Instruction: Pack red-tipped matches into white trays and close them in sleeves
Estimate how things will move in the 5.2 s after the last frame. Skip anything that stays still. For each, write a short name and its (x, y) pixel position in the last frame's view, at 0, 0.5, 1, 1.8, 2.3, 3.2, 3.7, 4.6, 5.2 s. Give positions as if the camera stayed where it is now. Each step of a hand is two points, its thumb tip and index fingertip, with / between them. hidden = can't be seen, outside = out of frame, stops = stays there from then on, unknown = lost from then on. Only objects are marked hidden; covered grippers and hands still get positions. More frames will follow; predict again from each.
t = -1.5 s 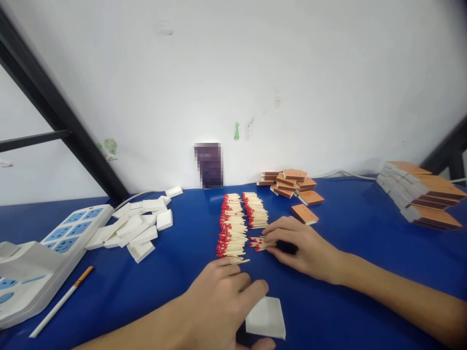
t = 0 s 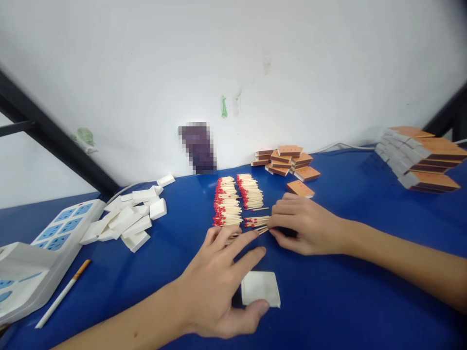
small bunch of red-tipped matches: (258, 226) (258, 226) (259, 226) (260, 227) (260, 229) (263, 233) stops
right hand: (273, 231)/(273, 235) (273, 233)/(274, 239) (270, 233)/(260, 233) (271, 235)/(261, 236) (271, 234)/(263, 234) (274, 238)/(259, 231) (274, 236)/(263, 234) (273, 236)/(265, 236) (274, 237)/(266, 239)

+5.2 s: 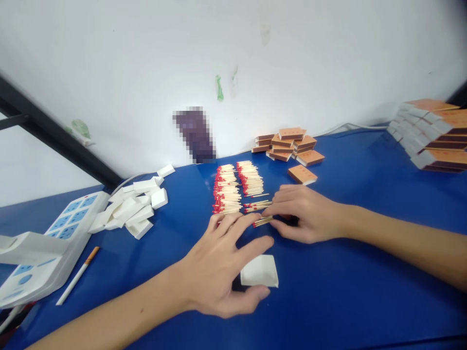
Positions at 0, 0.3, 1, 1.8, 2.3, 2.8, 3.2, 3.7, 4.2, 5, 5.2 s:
left hand: (261, 288)/(271, 244) (259, 282)/(262, 244) (261, 279)/(261, 234) (260, 278)/(263, 236) (258, 277)/(264, 237) (258, 277)/(265, 237) (259, 279)/(265, 238) stops
right hand: (273, 223)/(265, 224) (273, 220)/(271, 225) (271, 214)/(262, 214) (272, 213)/(267, 217) (271, 215)/(265, 218) (270, 221)/(261, 221) (268, 215)/(263, 216) (269, 212)/(266, 217) stops

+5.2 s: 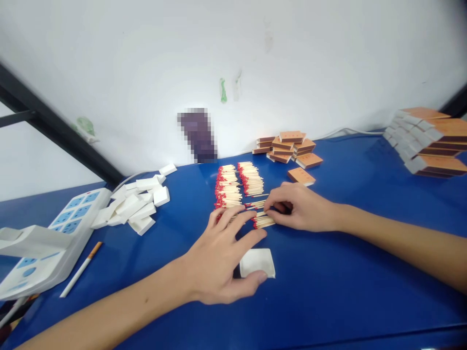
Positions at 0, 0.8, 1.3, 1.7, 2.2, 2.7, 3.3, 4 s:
small bunch of red-tipped matches: (264, 221) (264, 222) (275, 230) (270, 232) (267, 228) stops
left hand: (261, 276)/(267, 236) (258, 276)/(255, 251) (265, 282)/(258, 254) (271, 289)/(263, 252) (266, 279)/(257, 251) (269, 282)/(252, 257) (264, 270)/(266, 249) (265, 275)/(249, 267)
right hand: (270, 213)/(269, 217) (274, 223)/(275, 226) (288, 232)/(289, 233) (279, 232)/(278, 236) (273, 230)/(274, 232) (273, 267)/(279, 276) (276, 232)/(271, 225) (281, 228)/(285, 231)

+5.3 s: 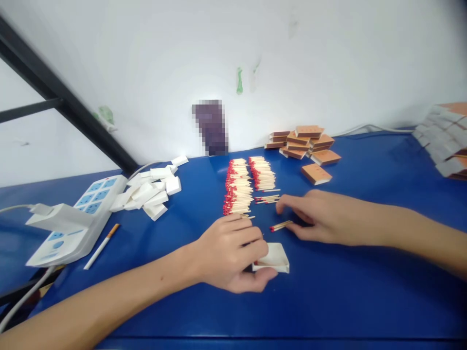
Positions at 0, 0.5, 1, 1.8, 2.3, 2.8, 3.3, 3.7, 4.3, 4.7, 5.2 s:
white matchbox tray: (271, 258) (271, 252) (271, 245) (273, 245) (276, 250) (273, 249) (274, 249) (275, 251) (275, 252) (275, 253) (272, 251)
small bunch of red-tipped matches: (280, 227) (285, 228) (270, 248) (274, 248) (280, 255) (278, 255) (278, 255) (281, 257) (279, 259) (278, 259) (271, 255)
left hand: (277, 269)/(256, 261) (275, 263)/(264, 252) (276, 258)/(269, 239) (273, 254)/(277, 239) (272, 259)/(279, 247) (277, 263)/(271, 249) (278, 263)/(266, 252) (276, 265)/(268, 254) (277, 265)/(273, 254) (277, 265)/(280, 252) (272, 260)/(280, 229)
right hand: (294, 227)/(290, 223) (298, 231)/(305, 232) (290, 243)/(291, 244) (291, 196)/(292, 200) (286, 197)/(290, 199) (281, 196)/(290, 200) (280, 192)/(289, 199) (279, 199)/(294, 202) (280, 209)/(272, 207) (281, 208)/(272, 207) (282, 204)/(279, 206)

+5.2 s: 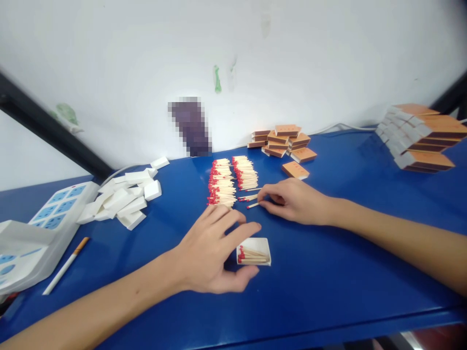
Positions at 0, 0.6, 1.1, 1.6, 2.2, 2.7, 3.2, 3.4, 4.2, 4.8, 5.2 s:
white matchbox tray: (253, 252) (249, 266) (255, 269) (256, 271) (261, 256) (260, 252) stops
small bunch of red-tipped matches: (252, 256) (250, 268) (258, 271) (259, 274) (261, 259) stops
left hand: (253, 261)/(260, 230) (242, 247)/(236, 252) (251, 266)/(260, 253) (255, 268)/(264, 243) (256, 266)/(270, 243) (247, 242)/(250, 228) (248, 243)/(251, 228) (248, 244)/(251, 228) (247, 242)/(252, 226) (245, 239)/(251, 220) (245, 239)/(251, 221)
right hand: (263, 204)/(260, 205) (265, 203)/(262, 198) (265, 203)/(261, 199) (264, 204)/(256, 205) (265, 204)/(256, 204) (264, 205)/(255, 207) (265, 205)/(255, 208) (266, 206)/(254, 208) (266, 204)/(251, 197) (264, 207)/(248, 203) (265, 206)/(253, 205)

